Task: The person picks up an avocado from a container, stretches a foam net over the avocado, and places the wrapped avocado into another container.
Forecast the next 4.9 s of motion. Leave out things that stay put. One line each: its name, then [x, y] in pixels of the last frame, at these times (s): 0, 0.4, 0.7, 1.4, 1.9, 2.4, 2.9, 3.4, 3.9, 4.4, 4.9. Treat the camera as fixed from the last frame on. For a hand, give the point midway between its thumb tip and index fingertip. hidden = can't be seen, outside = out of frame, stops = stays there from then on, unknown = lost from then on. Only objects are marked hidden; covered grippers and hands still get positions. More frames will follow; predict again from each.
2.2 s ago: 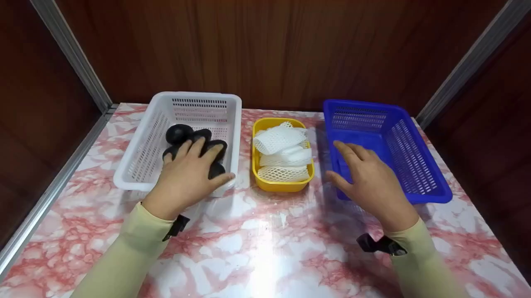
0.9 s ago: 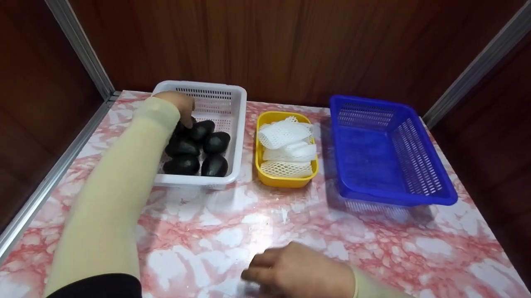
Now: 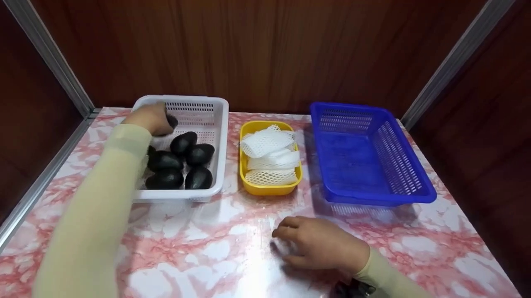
dark avocado: [169, 122] [214, 130] [270, 201] [274, 226] [277, 228] [279, 241] [279, 241] [279, 241] [278, 236] [279, 235] [282, 231]
white foam net: [266, 142] [266, 142] [266, 142] [266, 142] [266, 142] [266, 142] [270, 142] [268, 137] [270, 138] [254, 199] [243, 223]
left hand: [172, 123] [223, 126] [276, 200] [280, 225] [283, 225] [268, 174] [261, 151] [265, 146] [256, 142] [234, 196] [224, 216]
right hand: [280, 244] [287, 229] [289, 215] [283, 224] [284, 226] [297, 214] [298, 216] [288, 215] [286, 233] [290, 232] [291, 228]

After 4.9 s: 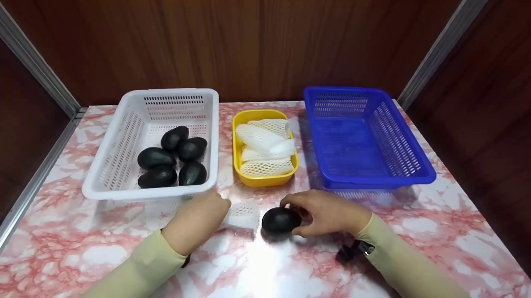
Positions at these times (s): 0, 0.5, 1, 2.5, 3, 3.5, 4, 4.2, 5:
dark avocado: [280, 221] [283, 219] [284, 217] [278, 215] [280, 215] [278, 215] [276, 216] [275, 217] [271, 214]
white foam net: [241, 216] [250, 225] [250, 228] [255, 223] [255, 221] [257, 223] [262, 221] stops
left hand: [221, 210] [256, 208] [251, 218] [256, 218] [267, 204] [265, 215] [279, 212] [271, 212] [269, 215]
right hand: [290, 218] [288, 218] [289, 216] [281, 213] stops

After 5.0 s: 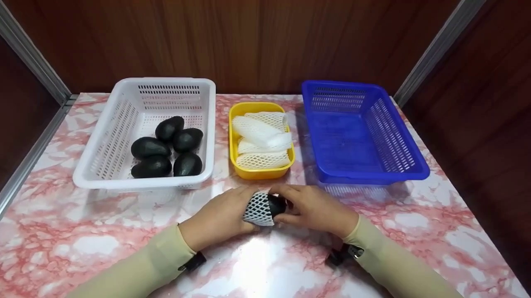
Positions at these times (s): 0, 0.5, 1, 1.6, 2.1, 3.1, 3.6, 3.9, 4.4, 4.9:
dark avocado: [266, 207] [262, 211] [262, 211] [259, 212] [263, 210] [260, 213] [261, 215] [264, 214] [269, 210] [304, 152]
white foam net: [258, 209] [259, 212] [261, 211] [261, 212] [266, 210] [260, 214] [262, 215] [264, 214] [268, 210] [301, 152]
left hand: [264, 207] [256, 208] [258, 214] [254, 213] [261, 214] [261, 216] [260, 218] stops
right hand: [275, 204] [280, 207] [282, 206] [282, 207] [281, 208] [262, 217] [269, 218] [271, 215] [278, 212] [306, 153]

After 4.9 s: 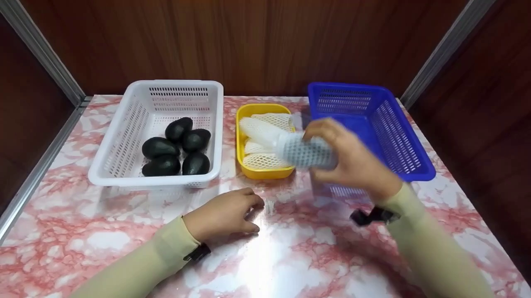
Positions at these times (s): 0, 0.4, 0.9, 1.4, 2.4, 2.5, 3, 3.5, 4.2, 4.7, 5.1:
dark avocado: [309, 152] [332, 111] [317, 124] [309, 131] [348, 80] [346, 84] [333, 106] [328, 116] [331, 122] stops
white foam net: [306, 151] [332, 111] [318, 124] [309, 131] [348, 80] [346, 84] [333, 107] [328, 117] [332, 124] stops
right hand: [312, 153] [337, 104] [323, 116] [317, 132] [355, 79] [353, 83] [341, 102] [333, 113] [323, 96] [278, 150] [275, 190]

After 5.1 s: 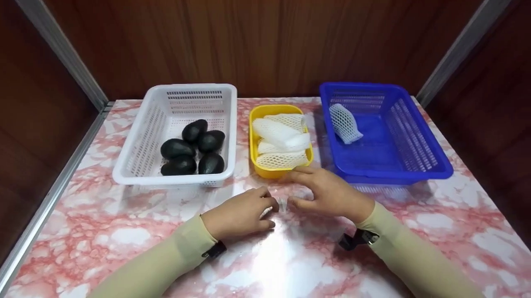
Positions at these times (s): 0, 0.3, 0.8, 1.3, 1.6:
left hand: [280, 216] [280, 217] [277, 198] [249, 129] [223, 112]
right hand: [288, 189] [288, 195] [288, 199] [288, 203] [287, 204]

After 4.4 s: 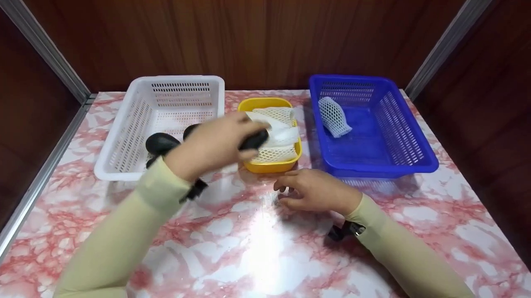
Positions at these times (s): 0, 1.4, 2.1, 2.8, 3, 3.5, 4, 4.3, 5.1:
dark avocado: [252, 139] [277, 203] [277, 203] [277, 203] [271, 203] stops
white foam net: [275, 130] [275, 130] [275, 130] [275, 130] [275, 130] [275, 130] [282, 132] [283, 132] [281, 112]
left hand: [269, 138] [290, 204] [291, 204] [294, 200] [295, 187] [280, 138] [276, 129] [277, 128] [274, 107]
right hand: [282, 194] [296, 193] stops

